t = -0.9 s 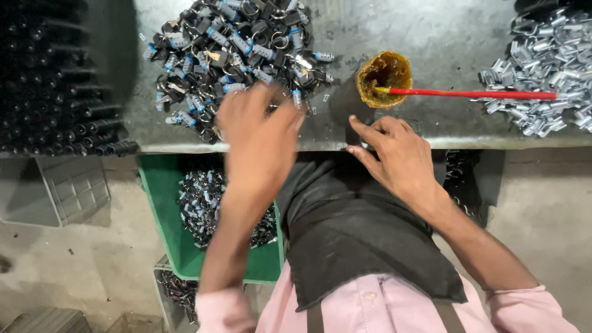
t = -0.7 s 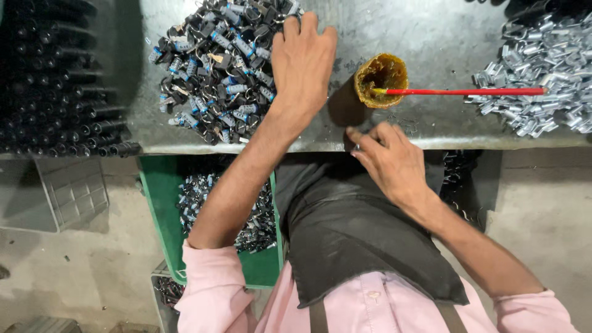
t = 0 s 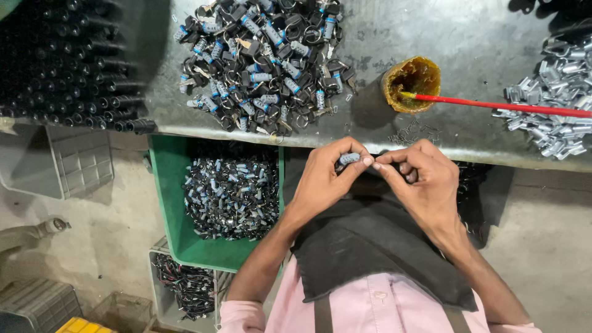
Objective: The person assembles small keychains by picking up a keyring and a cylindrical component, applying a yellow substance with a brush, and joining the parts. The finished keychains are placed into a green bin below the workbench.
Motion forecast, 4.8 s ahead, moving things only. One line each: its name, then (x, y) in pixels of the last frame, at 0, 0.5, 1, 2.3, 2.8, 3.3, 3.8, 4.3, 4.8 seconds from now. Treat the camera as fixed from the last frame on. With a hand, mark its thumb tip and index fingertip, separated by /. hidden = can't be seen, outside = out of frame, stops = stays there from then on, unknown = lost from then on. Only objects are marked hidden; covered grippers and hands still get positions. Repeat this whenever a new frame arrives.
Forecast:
red-handled brush: (504, 106) (504, 106) (504, 106) (512, 115) (479, 113) stops
grey-blue lock cylinder with keys: (350, 159) (360, 139) (367, 145) (374, 110) (339, 153) hidden hidden hidden hidden
grey-blue lock cylinder with keys: (320, 98) (320, 98) (320, 98) (320, 98) (320, 98) (320, 98) (318, 90) (297, 109) (358, 162)
left hand: (368, 160)/(364, 157) (367, 140)/(357, 142) (358, 148)/(367, 139) (361, 113)/(368, 108) (323, 151)/(349, 131) (331, 124)/(314, 111) (321, 101)/(313, 95) (291, 98)/(304, 106) (352, 172)/(359, 158)
right hand: (381, 167)/(384, 156) (376, 157)/(377, 151) (372, 154)/(380, 149) (506, 108)/(505, 103) (440, 133)/(442, 118) (359, 150)/(367, 121) (351, 156)/(352, 149) (346, 157)/(352, 157) (368, 174)/(375, 166)

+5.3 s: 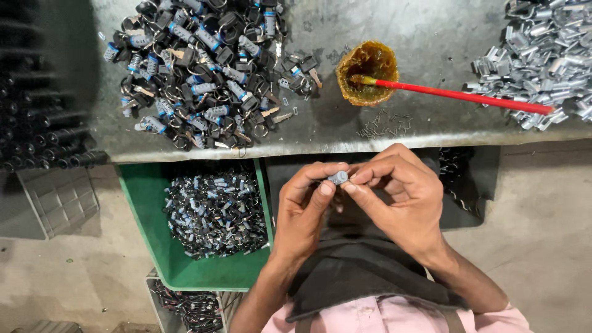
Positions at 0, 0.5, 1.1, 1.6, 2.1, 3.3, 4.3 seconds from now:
red-handled brush: (453, 94) (453, 94) (453, 94) (453, 94) (453, 94) (480, 107) (471, 65)
grey-blue lock cylinder with keys: (339, 178) (334, 173) (335, 177) (339, 182) (343, 188) (323, 162) hidden
grey-blue lock cylinder with keys: (287, 84) (287, 84) (287, 84) (287, 84) (287, 84) (287, 84) (283, 128)
left hand: (330, 185)/(341, 170) (327, 180)/(340, 166) (328, 184)/(340, 170) (331, 187)/(346, 173) (334, 193)/(349, 182) (325, 164)/(335, 145) (268, 120)/(274, 117)
right hand: (352, 185)/(358, 177) (348, 184)/(357, 173) (350, 186)/(359, 178) (353, 183)/(361, 172) (351, 196)/(368, 180) (497, 116)/(502, 111) (336, 180)/(339, 146)

